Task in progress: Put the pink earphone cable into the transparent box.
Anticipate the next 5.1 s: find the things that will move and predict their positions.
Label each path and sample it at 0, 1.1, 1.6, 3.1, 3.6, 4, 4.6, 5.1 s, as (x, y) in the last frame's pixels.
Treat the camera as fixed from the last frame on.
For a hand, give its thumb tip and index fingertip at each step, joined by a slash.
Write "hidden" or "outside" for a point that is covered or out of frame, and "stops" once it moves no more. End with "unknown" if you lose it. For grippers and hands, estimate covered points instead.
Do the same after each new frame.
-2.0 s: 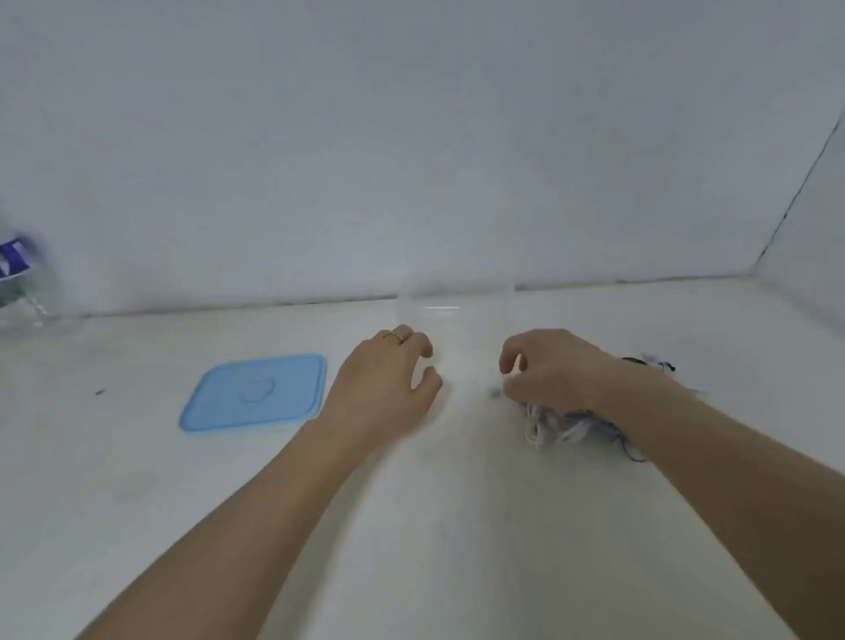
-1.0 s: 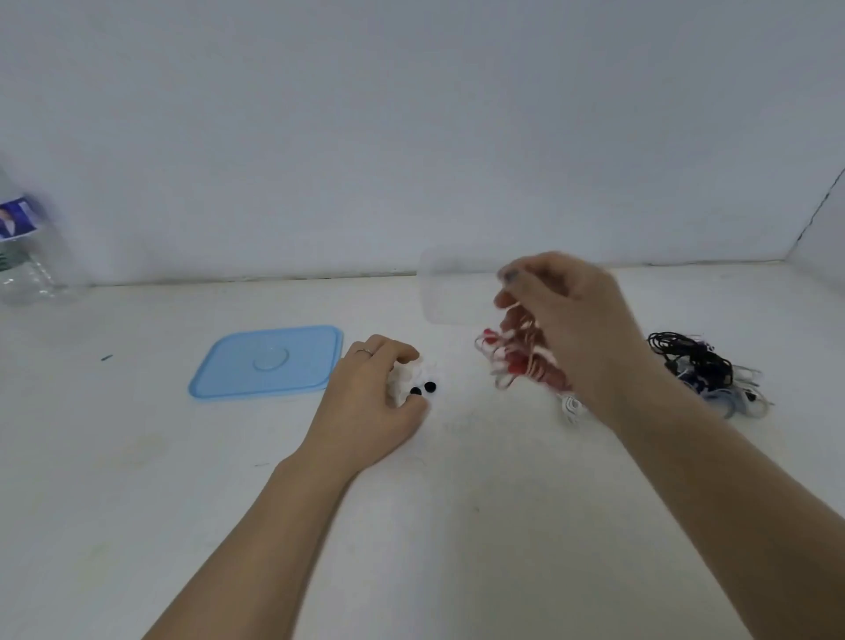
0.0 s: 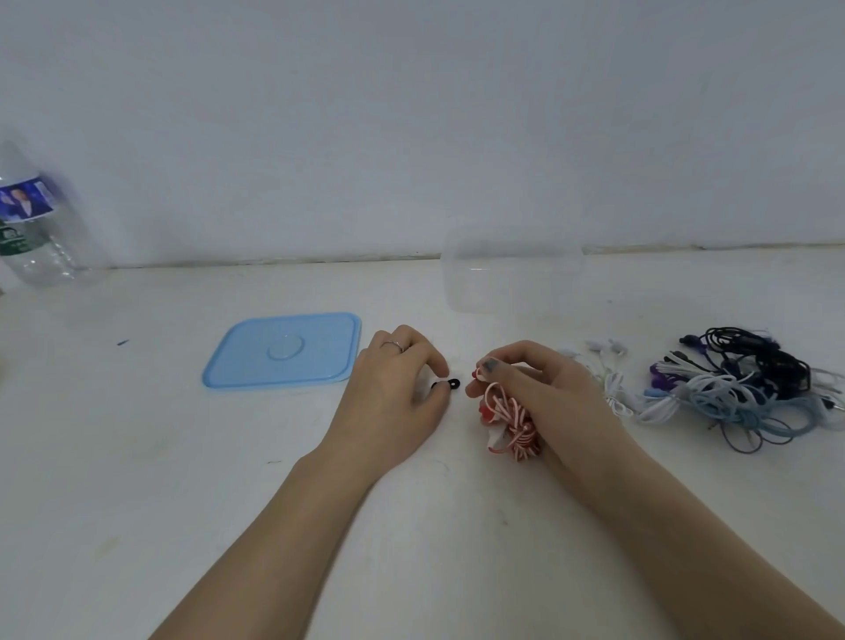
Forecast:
pink earphone cable: (508, 421) (567, 401) (671, 383) (521, 436) (524, 436) (527, 438) (536, 439) (539, 441)
white ear tip: hidden hidden hidden (478, 375) (479, 373) (478, 375) (489, 372) (494, 367)
left hand: (441, 381)/(443, 373) (449, 382)/(465, 363) (459, 390)/(474, 373) (474, 377)/(481, 374) (475, 374)/(485, 374) (474, 379)/(479, 375) (479, 376)/(484, 375) (488, 370)/(489, 372)
right hand: (480, 366)/(480, 374) (543, 344)/(534, 343) (633, 308)/(629, 299) (498, 364)/(487, 368) (494, 367)/(489, 375) (490, 369)/(498, 383) (501, 359)/(500, 374) (503, 356)/(497, 376)

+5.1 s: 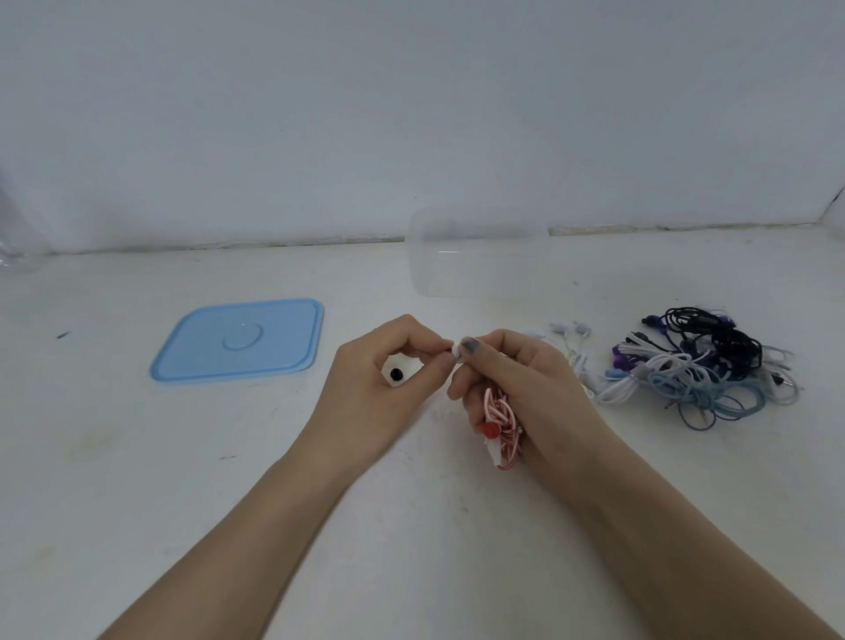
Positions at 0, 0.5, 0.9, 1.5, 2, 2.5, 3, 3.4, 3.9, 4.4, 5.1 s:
pink earphone cable: (500, 426) (503, 430) (504, 415) (491, 397) (480, 403) (486, 402) (487, 403) (486, 401) (484, 405) (483, 406) (492, 409)
white ear tip: (456, 352) (455, 365) (460, 350) (470, 331) hidden hidden hidden hidden hidden hidden hidden
left hand: (450, 355)/(450, 358) (459, 363)/(443, 371) (438, 362)/(449, 341) (477, 390)/(473, 379) (438, 351)/(442, 355) (372, 344)/(396, 328) (406, 354)/(421, 348) (413, 363)/(424, 361) (433, 369)/(442, 359) (439, 360)/(441, 355) (439, 360)/(444, 355)
right hand: (464, 341)/(458, 362) (462, 342)/(469, 376) (470, 337)/(457, 347) (480, 327)/(467, 325) (460, 346)/(445, 352) (457, 354)/(450, 340) (464, 350)/(450, 345) (462, 350)/(455, 345) (462, 345)/(455, 343) (457, 349)/(452, 349) (453, 354)/(463, 362)

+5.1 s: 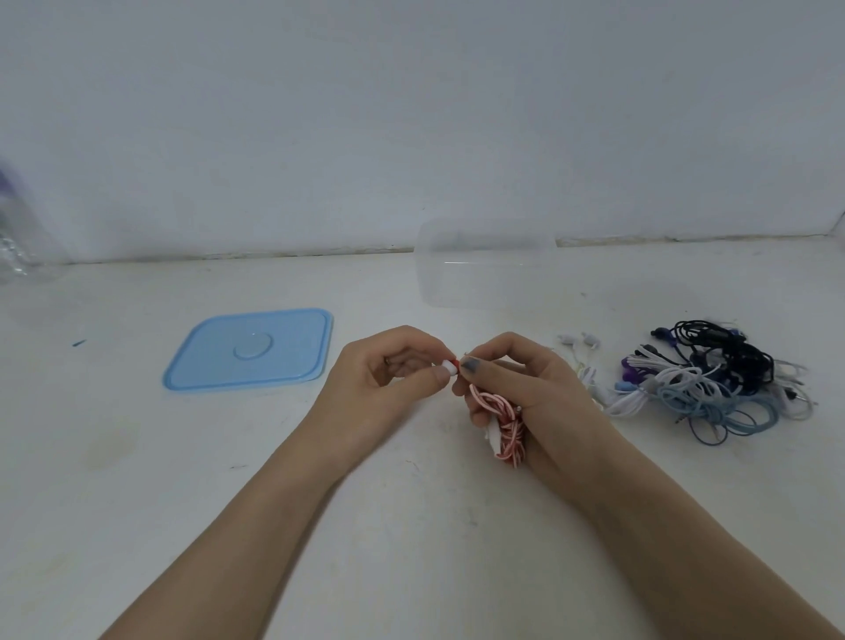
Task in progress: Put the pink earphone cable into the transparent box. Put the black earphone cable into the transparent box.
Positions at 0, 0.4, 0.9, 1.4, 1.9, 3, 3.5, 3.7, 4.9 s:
pink earphone cable: (500, 422) (502, 426) (495, 422) (489, 427) (491, 427) (483, 365) (483, 251) (457, 272) (454, 286)
left hand: (447, 372)/(452, 367) (451, 373)/(444, 359) (445, 360)/(445, 353) (445, 361)/(436, 362) (447, 370)/(432, 372) (429, 309)/(438, 314) (420, 233)/(421, 230) (416, 243)/(420, 230) (348, 351)/(379, 349)
right hand: (461, 366)/(471, 374) (464, 371)/(469, 376) (457, 355)/(465, 359) (452, 365)/(460, 375) (452, 362)/(449, 373) (456, 287)/(434, 321) (460, 228)/(458, 226) (444, 246)/(447, 251) (539, 369)/(520, 369)

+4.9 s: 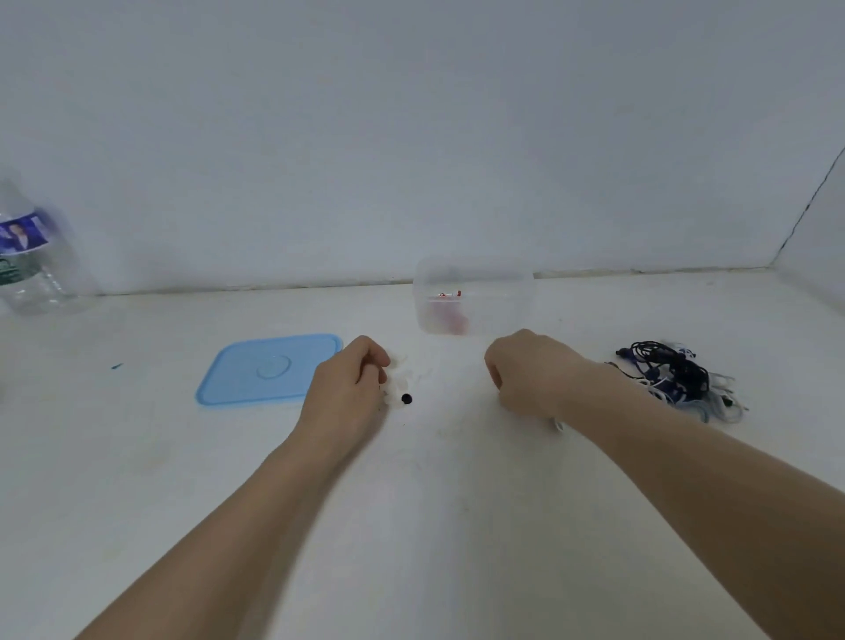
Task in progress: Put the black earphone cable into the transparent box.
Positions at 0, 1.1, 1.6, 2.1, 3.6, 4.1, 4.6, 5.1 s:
black earphone cable: (669, 366) (627, 360) (547, 290) (481, 395) (481, 415) stops
left hand: (358, 369)/(385, 367) (422, 383)/(408, 382) (398, 398)/(410, 394) (415, 366)/(426, 372) (440, 382)/(447, 369) (435, 372)/(433, 358) (441, 384)/(447, 372) (443, 387)/(447, 376)
right hand: (520, 383)/(504, 383) (669, 358)/(655, 360) (567, 269)/(557, 264) (471, 376)/(469, 364) (459, 382)/(457, 371) (461, 370)/(448, 367) (459, 374)/(453, 365) (456, 379)/(456, 369)

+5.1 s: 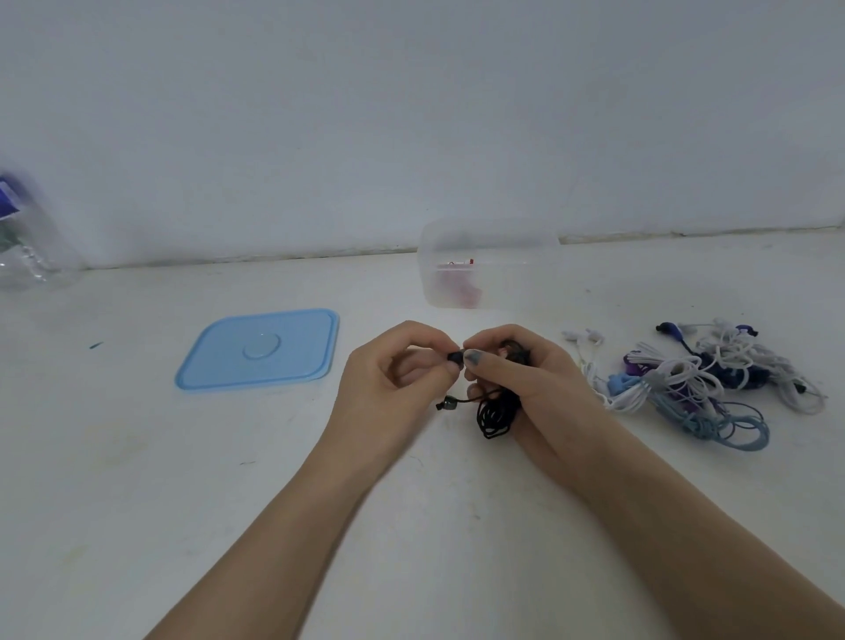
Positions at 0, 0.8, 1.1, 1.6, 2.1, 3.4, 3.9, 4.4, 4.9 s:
black earphone cable: (496, 404) (498, 414) (501, 410) (501, 409) (497, 410) (498, 413) (500, 413) (507, 389) (490, 407)
black ear tip: (454, 358) (447, 366) (452, 361) (457, 350) (457, 352) (459, 355) (459, 359) (483, 331) (473, 344)
left hand: (450, 371)/(455, 359) (443, 376)/(441, 361) (451, 371)/(446, 364) (450, 359)/(454, 349) (448, 364)/(444, 362) (455, 361)/(467, 349) (456, 368)/(466, 361) (463, 398)/(465, 383) (434, 368)/(446, 356)
right hand: (466, 361)/(466, 350) (457, 371)/(464, 371) (461, 367)/(468, 364) (465, 360)/(473, 361) (462, 361)/(467, 363) (465, 357)/(455, 353) (465, 360)/(454, 359) (486, 336)/(474, 315) (458, 350)/(458, 353)

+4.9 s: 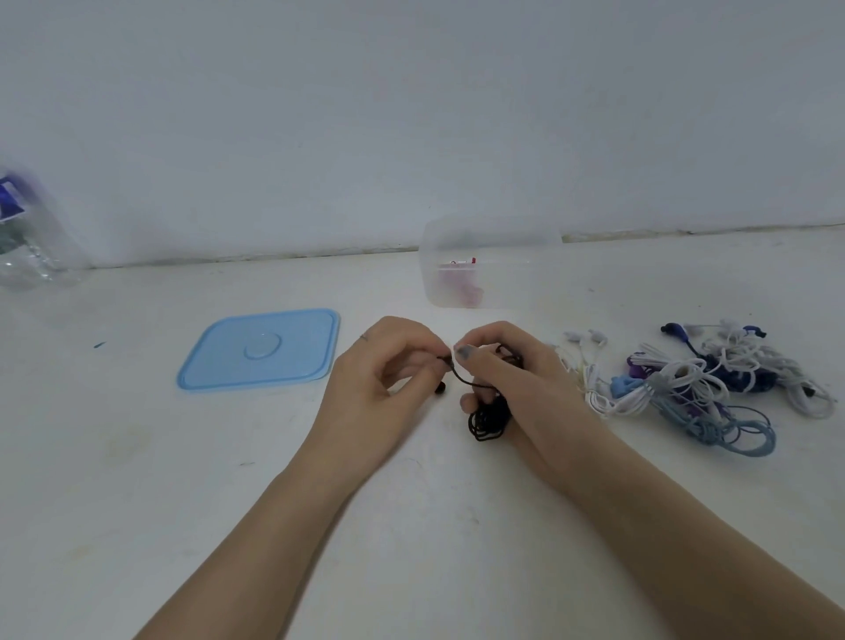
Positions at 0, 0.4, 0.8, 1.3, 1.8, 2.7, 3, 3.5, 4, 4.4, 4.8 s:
black earphone cable: (490, 409) (494, 421) (492, 409) (498, 418) (498, 418) (514, 424) (521, 429) (520, 427) (504, 417) (491, 405) (492, 408)
black ear tip: (474, 345) (466, 356) (458, 366) (461, 395) (461, 395) (464, 412) (466, 420) (461, 414) (446, 392) (444, 383) (444, 384)
black ear tip: (440, 388) (440, 388) (440, 386) (437, 359) (440, 356) (449, 365) (456, 371) (459, 367) (455, 346) stops
left hand: (433, 370)/(446, 358) (438, 366)/(434, 345) (442, 389)/(450, 377) (438, 366)/(444, 361) (439, 367)/(448, 357) (443, 374)/(453, 366) (449, 373)/(455, 369) (447, 368)/(449, 360) (448, 352)/(435, 358) (453, 339)/(447, 340) (454, 341)/(440, 353)
right hand: (458, 352)/(458, 355) (449, 353)/(447, 361) (462, 347)/(464, 350) (461, 356)/(459, 354) (459, 356)/(456, 354) (463, 368)/(468, 370) (469, 374)/(475, 374) (475, 372)/(472, 366) (472, 352)/(452, 342) (468, 343)/(461, 337) (465, 344)/(463, 344)

